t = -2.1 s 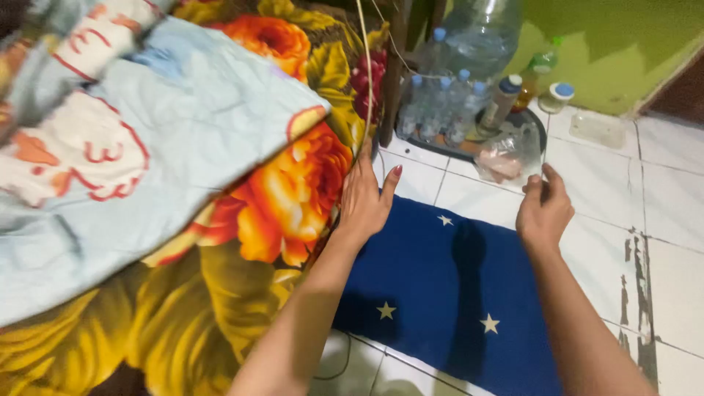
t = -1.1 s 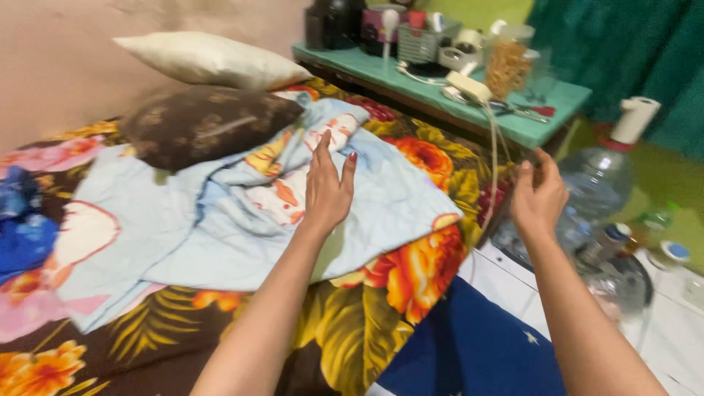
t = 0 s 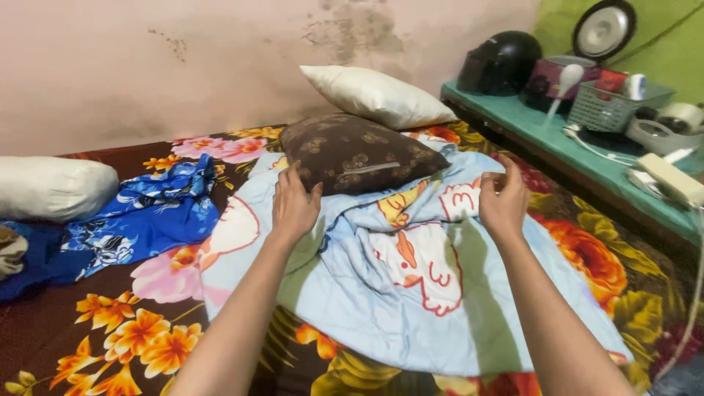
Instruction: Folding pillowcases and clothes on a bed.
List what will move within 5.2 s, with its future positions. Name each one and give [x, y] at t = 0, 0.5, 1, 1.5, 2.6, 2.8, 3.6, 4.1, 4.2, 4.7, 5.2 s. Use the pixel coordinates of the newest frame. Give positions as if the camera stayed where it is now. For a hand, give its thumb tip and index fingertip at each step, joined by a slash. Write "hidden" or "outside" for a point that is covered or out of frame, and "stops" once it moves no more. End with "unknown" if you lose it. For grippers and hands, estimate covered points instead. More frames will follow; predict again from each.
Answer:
brown teddy-bear patterned pillow: [357, 153] [357, 153] [357, 137] [353, 132] [338, 136] [339, 136] [335, 154] stops
left hand: [320, 186]/[294, 160] [310, 192]/[302, 168] [313, 182]/[307, 169] [315, 178]/[303, 168] [295, 199]/[290, 196] [294, 186]/[292, 185] [327, 214]/[320, 186] stops
right hand: [488, 175]/[500, 157] [429, 154]/[437, 138] [399, 149]/[404, 134] [391, 165]/[387, 141] [406, 180]/[404, 174] [402, 174]/[402, 171] [372, 190]/[379, 170] [374, 194]/[380, 177] stops

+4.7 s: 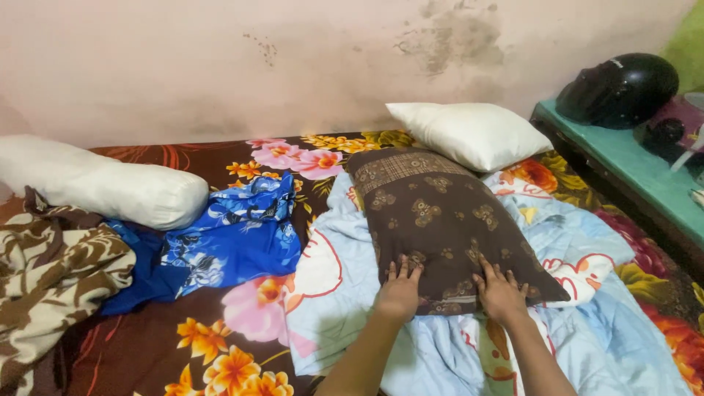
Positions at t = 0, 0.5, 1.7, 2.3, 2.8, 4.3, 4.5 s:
brown teddy-bear patterned pillow: [442, 229] [441, 230] [444, 228] [443, 231] [443, 230] [452, 228] [457, 235]
left hand: [426, 301]/[418, 264] [426, 299]/[420, 263] [427, 300]/[422, 263] [426, 306]/[421, 269] [424, 305]/[420, 268] [410, 275]/[419, 265] [400, 285]/[418, 267]
right hand: [474, 276]/[482, 254] [475, 276]/[484, 256] [478, 276]/[486, 256] [478, 282]/[487, 260] [478, 283]/[486, 261] [495, 265]/[500, 265] [504, 268]/[507, 269]

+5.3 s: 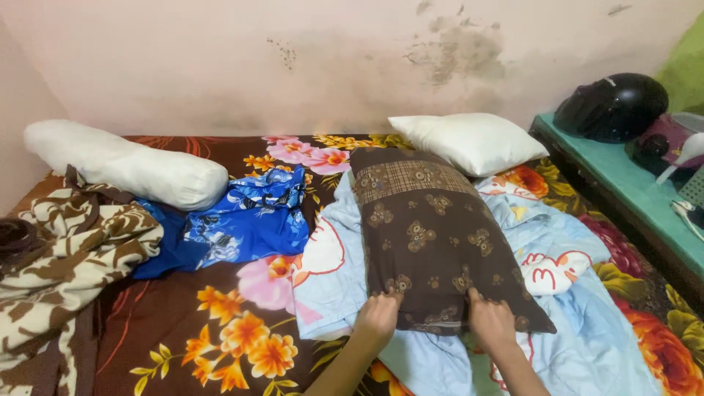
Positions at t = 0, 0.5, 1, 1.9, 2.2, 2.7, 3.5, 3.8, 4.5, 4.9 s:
left hand: [393, 304]/[394, 306] [389, 303]/[391, 304] [391, 307]/[391, 308] [393, 307]/[397, 305] [395, 312]/[397, 311] [402, 306]/[403, 308] [397, 306]/[400, 307] [401, 299]/[403, 302] [408, 291]/[410, 293] [407, 292]/[409, 295]
right hand: [479, 304]/[474, 294] [471, 310]/[469, 301] [470, 310]/[468, 298] [464, 309]/[474, 306] [489, 277]/[500, 268] [502, 248]/[512, 239] [491, 248]/[521, 241] [489, 240]/[510, 214] [474, 247]/[463, 222] [471, 247]/[460, 222]

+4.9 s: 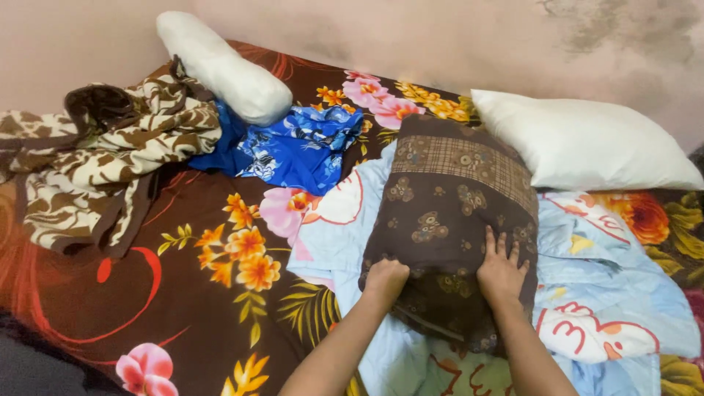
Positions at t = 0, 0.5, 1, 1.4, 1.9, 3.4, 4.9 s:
brown teddy-bear patterned pillow: [454, 223] [458, 227] [465, 230] [468, 228] [470, 239] [476, 225] [476, 225]
left hand: [397, 274]/[398, 277] [398, 272]/[398, 277] [385, 277]/[385, 281] [355, 293]/[375, 273] [316, 290]/[304, 254] [287, 246]/[273, 220] [272, 244]/[261, 221]
right hand: [490, 257]/[490, 225] [487, 257]/[489, 224] [485, 255]/[488, 227] [491, 254]/[497, 233] [437, 242]/[451, 227] [311, 220]/[310, 196] [308, 213]/[304, 210]

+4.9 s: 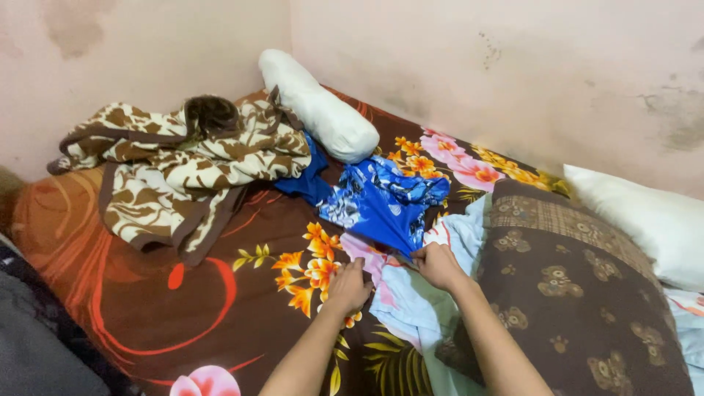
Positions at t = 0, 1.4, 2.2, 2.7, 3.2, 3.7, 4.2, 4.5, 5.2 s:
blue floral pillowcase: [387, 204] [442, 246] [458, 252] [466, 244] [449, 259] [445, 272] [425, 262] [427, 256] [419, 276]
left hand: [371, 285]/[360, 258] [423, 215]/[403, 208] [303, 214]/[327, 191] [305, 122]/[308, 123] [354, 96]/[354, 88] [439, 110]/[441, 107] [428, 4]/[410, 20] [337, 34]/[339, 36] [318, 110]/[317, 116]
right hand: [419, 259]/[411, 255] [522, 222]/[531, 211] outside outside outside [590, 265]/[592, 258] [453, 337]/[492, 330] [545, 304]/[548, 279] [568, 278]/[561, 290]

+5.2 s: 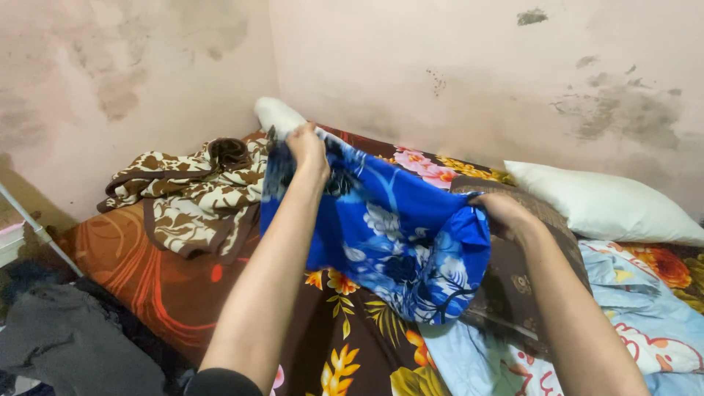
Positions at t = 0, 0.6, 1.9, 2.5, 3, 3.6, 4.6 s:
blue floral pillowcase: [391, 225] [412, 244] [387, 224] [402, 224] [400, 225] [398, 223] [392, 228]
left hand: [313, 122]/[313, 126] [428, 189]/[416, 181] [365, 136]/[362, 133] [380, 205]/[380, 203] [396, 226]/[404, 219] [357, 188]/[348, 184] [331, 197]/[342, 176]
right hand: [468, 200]/[466, 207] [441, 170]/[430, 174] [417, 230]/[427, 236] [414, 175]/[414, 169] [402, 186]/[400, 175] [439, 179]/[440, 173] [462, 184]/[460, 192]

